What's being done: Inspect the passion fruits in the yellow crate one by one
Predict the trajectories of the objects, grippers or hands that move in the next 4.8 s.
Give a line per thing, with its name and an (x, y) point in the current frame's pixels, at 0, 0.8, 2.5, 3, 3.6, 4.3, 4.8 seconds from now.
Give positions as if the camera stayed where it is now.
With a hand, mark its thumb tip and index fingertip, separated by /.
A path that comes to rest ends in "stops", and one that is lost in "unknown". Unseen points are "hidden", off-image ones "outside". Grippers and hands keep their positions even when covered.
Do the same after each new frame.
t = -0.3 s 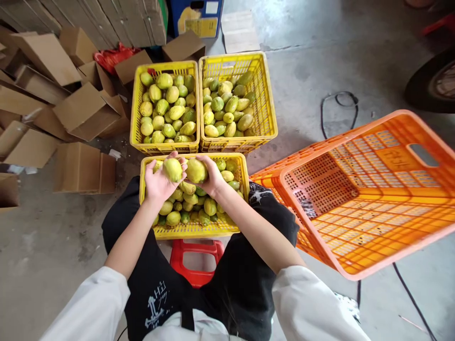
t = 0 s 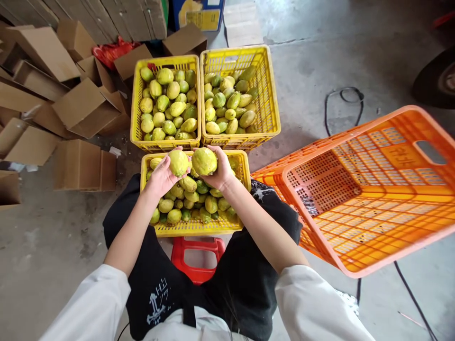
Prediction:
left hand: (171, 152)/(178, 148) (179, 150)/(189, 150) (187, 163)/(178, 150) (193, 171)/(187, 160) (198, 170)/(188, 161) (197, 170)/(185, 157) (198, 169)/(184, 159)
right hand: (206, 140)/(198, 149) (203, 147)/(208, 152) (201, 141)/(202, 147) (195, 153)/(202, 152) (200, 146)/(199, 155) (196, 148)/(201, 152) (198, 145)/(199, 154)

